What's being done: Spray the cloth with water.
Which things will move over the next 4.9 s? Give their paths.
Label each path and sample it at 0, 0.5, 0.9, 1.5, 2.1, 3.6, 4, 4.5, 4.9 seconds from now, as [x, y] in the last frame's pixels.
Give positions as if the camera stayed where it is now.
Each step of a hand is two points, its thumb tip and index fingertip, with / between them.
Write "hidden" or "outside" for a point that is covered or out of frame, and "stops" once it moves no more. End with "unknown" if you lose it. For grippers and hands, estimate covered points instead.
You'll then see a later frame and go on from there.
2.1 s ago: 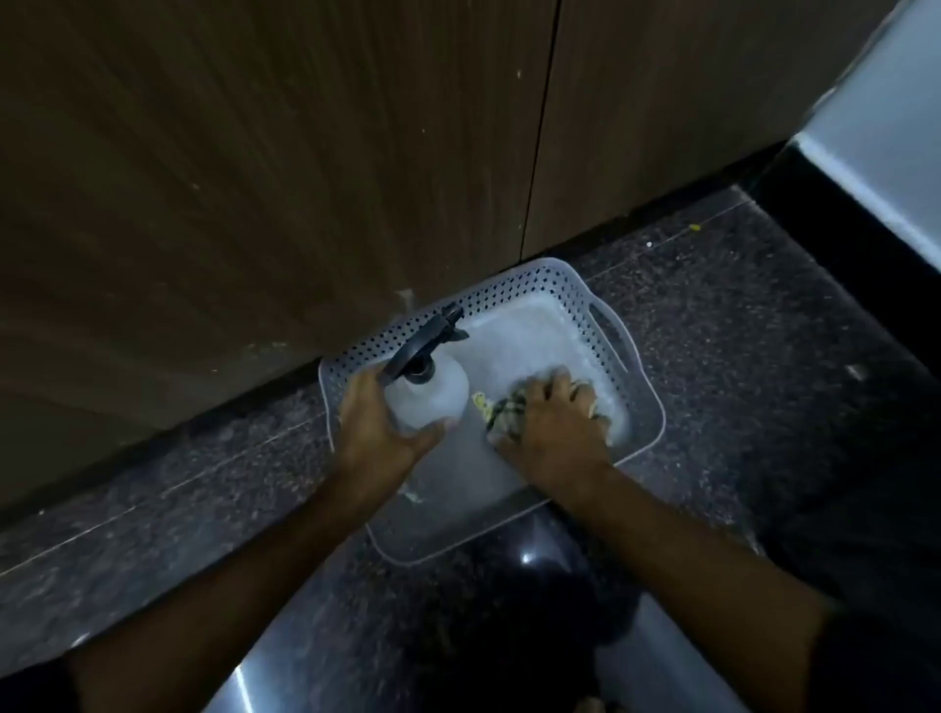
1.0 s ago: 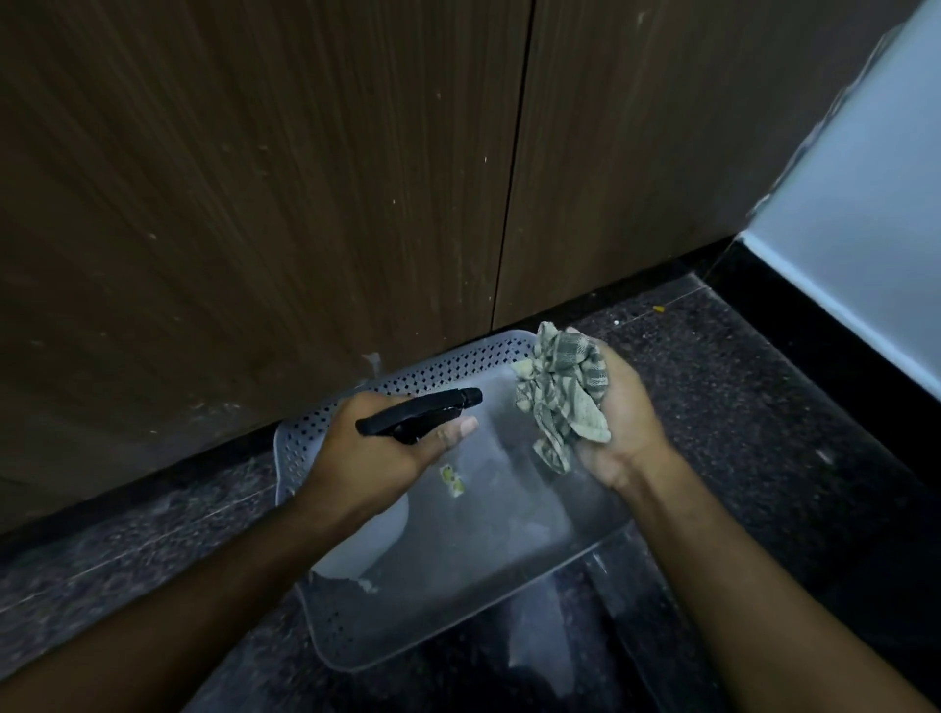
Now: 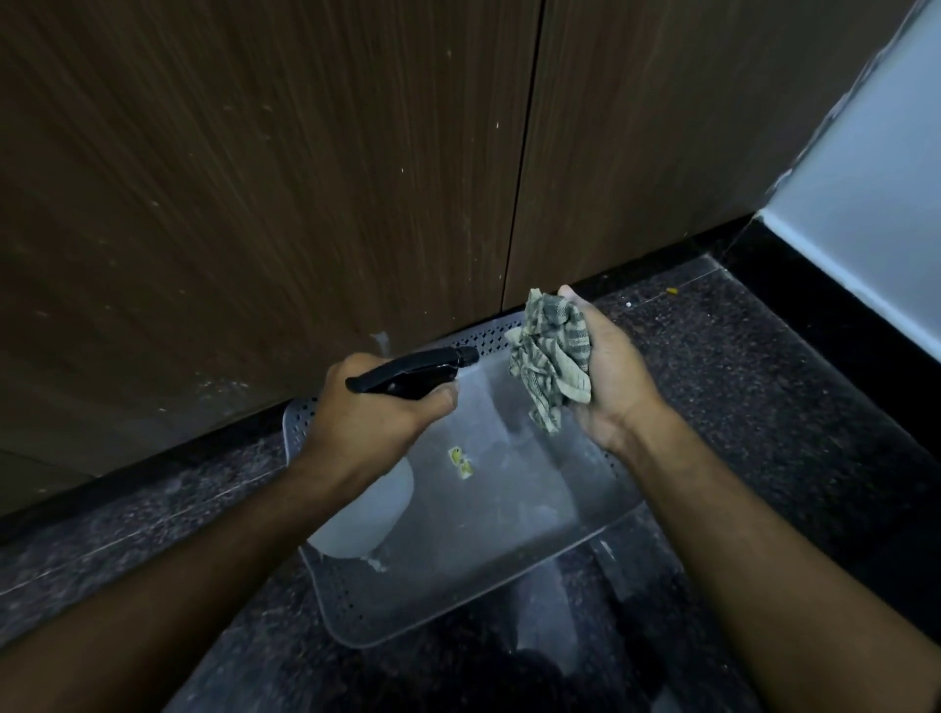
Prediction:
white spray bottle with black trigger: [375, 463] [367, 465] [363, 460] [361, 462] [368, 462] [380, 448] [402, 438] [456, 407] [456, 407]
green checked cloth: [551, 354] [550, 350] [552, 361] [570, 346] [570, 353] [561, 365] [560, 381] [842, 327] hidden
left hand: [454, 377]/[435, 406] [452, 402]/[433, 429] [442, 376]/[421, 406] [455, 404]/[427, 429] [451, 406]/[418, 431] [451, 374]/[429, 404] [438, 389]/[436, 388] unknown
right hand: [559, 291]/[524, 311] [558, 288]/[523, 308] [555, 294]/[519, 322] [577, 282]/[537, 305] [573, 289]/[538, 311] [565, 302]/[526, 326] [561, 316]/[529, 340] unknown

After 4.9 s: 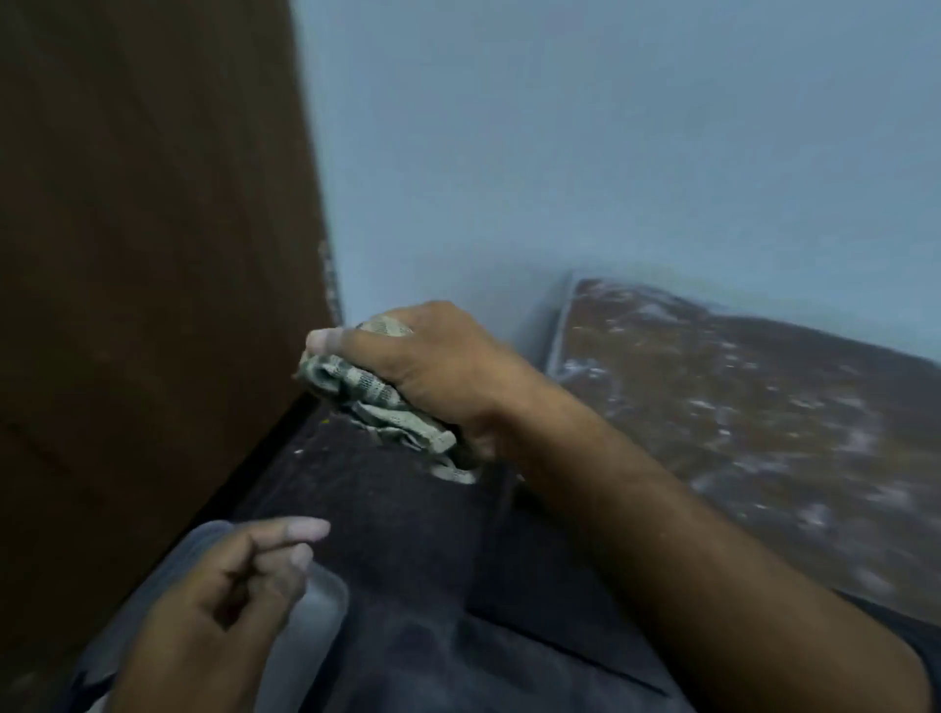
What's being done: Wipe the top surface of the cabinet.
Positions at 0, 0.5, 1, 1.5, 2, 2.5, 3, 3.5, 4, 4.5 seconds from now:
green checked cloth: [379, 397] [927, 414] outside [917, 547] outside outside [866, 532] [891, 575] outside [716, 507]
right hand: [308, 336]/[365, 385] [835, 306]/[850, 382] [925, 574]/outside [884, 558]/[900, 555] outside outside/[936, 519] [813, 539]/[796, 504] [829, 564]/[810, 529] [940, 595]/[937, 528] [708, 545]/[716, 468]

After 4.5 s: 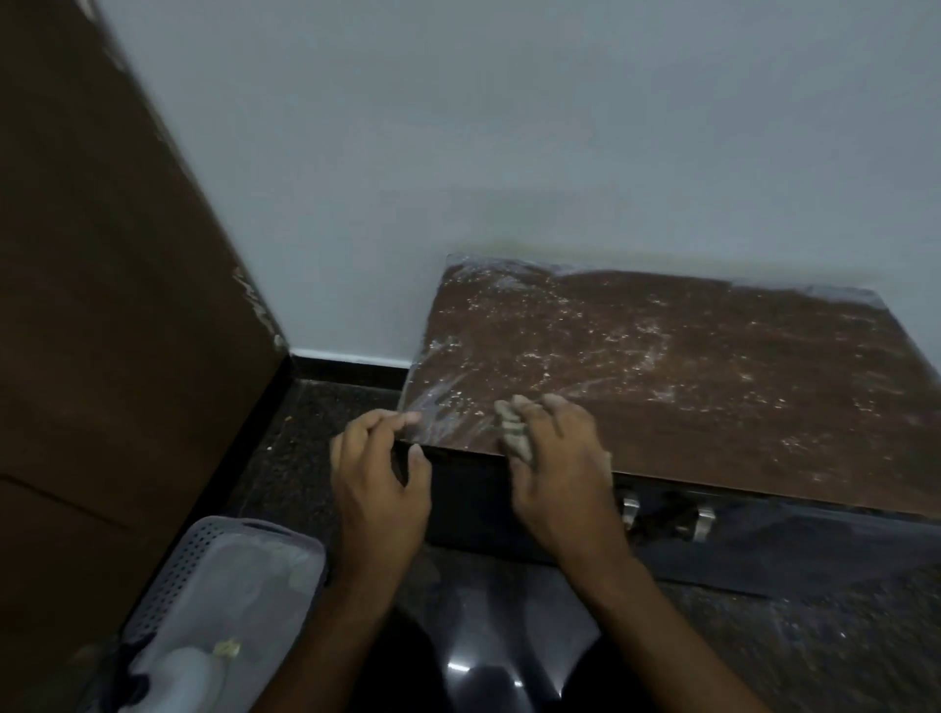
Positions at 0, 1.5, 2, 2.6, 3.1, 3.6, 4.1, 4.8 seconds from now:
green checked cloth: [522, 431] [478, 395] [554, 424] [608, 430] [630, 405] [597, 403] [594, 365] [552, 400]
left hand: [413, 455]/[413, 422] [396, 432]/[412, 408] [517, 431]/[528, 417] [570, 427]/[583, 409] [583, 420]/[595, 398] [568, 415]/[578, 375] [553, 389]/[561, 366] [508, 375]/[520, 362]
right hand: [518, 458]/[521, 404] [478, 416]/[478, 373] [549, 446]/[538, 397] [617, 447]/[604, 403] [632, 419]/[626, 380] [605, 418]/[589, 379] [601, 374]/[597, 338] [564, 425]/[548, 384]

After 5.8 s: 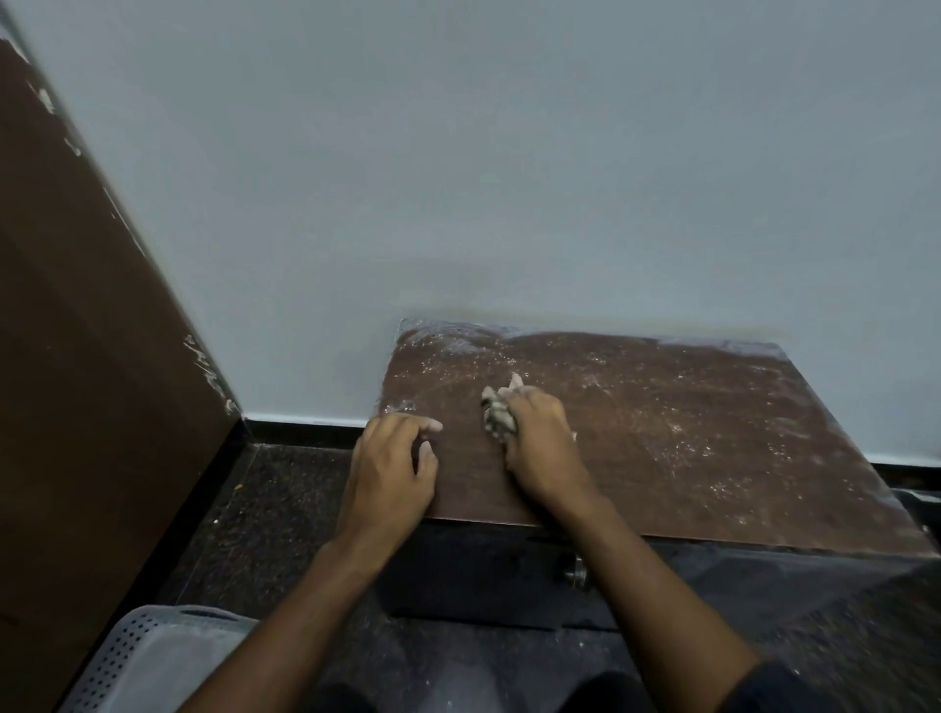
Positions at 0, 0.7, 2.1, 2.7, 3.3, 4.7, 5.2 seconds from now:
green checked cloth: [503, 412] [525, 480] [353, 467] [367, 408] [378, 463] [435, 426] [398, 379]
left hand: [427, 447]/[438, 430] [486, 460]/[499, 446] [321, 459]/[335, 428] [340, 401]/[337, 386] [356, 409]/[361, 391] [388, 386]/[387, 364] [348, 382]/[355, 373]
right hand: [507, 422]/[501, 389] [543, 505]/[521, 455] [360, 481]/[340, 436] [368, 414]/[359, 395] [398, 497]/[365, 444] [451, 439]/[431, 399] [411, 384]/[399, 367]

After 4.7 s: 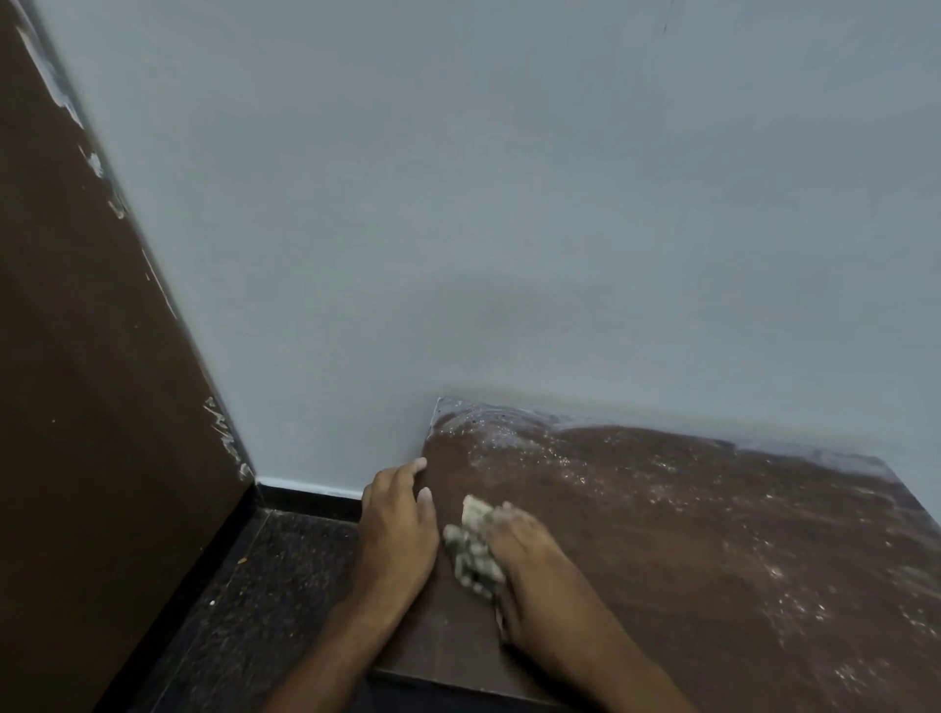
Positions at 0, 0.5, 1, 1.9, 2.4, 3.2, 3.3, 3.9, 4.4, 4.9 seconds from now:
green checked cloth: [476, 548] [435, 481] [415, 553] [423, 448] [411, 524] [418, 558] [384, 591] [535, 519] [619, 470] [597, 460]
left hand: [422, 489]/[422, 460] [378, 483]/[385, 469] [377, 508]/[387, 493] [405, 462]/[409, 482] [382, 478]/[370, 453] [362, 516]/[400, 520] [360, 516]/[404, 532] [456, 546]/[456, 507] [547, 513]/[553, 489] [565, 479]/[567, 452]
right hand: [496, 567]/[473, 511] [450, 489]/[437, 465] [419, 564]/[410, 507] [428, 470]/[420, 435] [424, 556]/[399, 507] [415, 586]/[396, 551] [385, 626]/[365, 575] [544, 532]/[531, 503] [624, 481]/[618, 451] [606, 480]/[596, 450]

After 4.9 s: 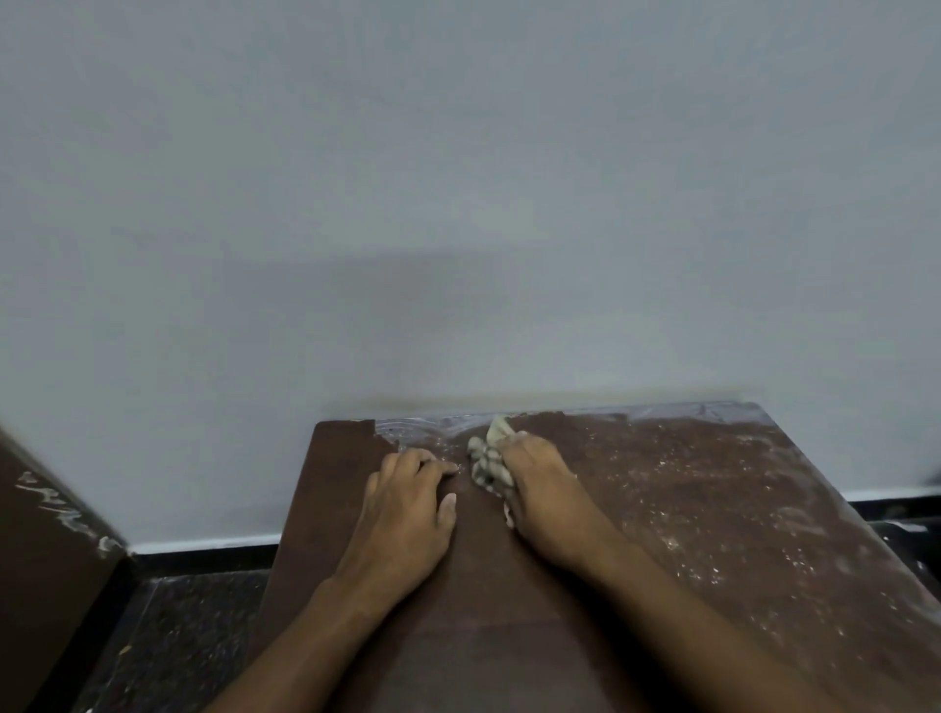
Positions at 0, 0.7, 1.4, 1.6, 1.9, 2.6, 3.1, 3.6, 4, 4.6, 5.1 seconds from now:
green checked cloth: [493, 460] [449, 471] [458, 449] [391, 527] [396, 445] [472, 429] [387, 440] [384, 448] [316, 469] [273, 545] [334, 567]
left hand: [457, 490]/[457, 459] [411, 476]/[406, 444] [382, 487]/[381, 453] [345, 489]/[344, 456] [343, 480]/[341, 449] [371, 460]/[368, 431] [356, 460]/[357, 430] [324, 459]/[332, 431] [267, 464]/[273, 443] [233, 503]/[246, 486] [289, 533]/[308, 511]
right hand: [503, 480]/[490, 449] [466, 496]/[443, 471] [469, 460]/[457, 428] [418, 548]/[387, 513] [402, 463]/[389, 431] [480, 448]/[462, 412] [400, 461]/[385, 426] [385, 471]/[379, 437] [313, 492]/[309, 465] [269, 575]/[253, 563] [349, 606]/[325, 553]

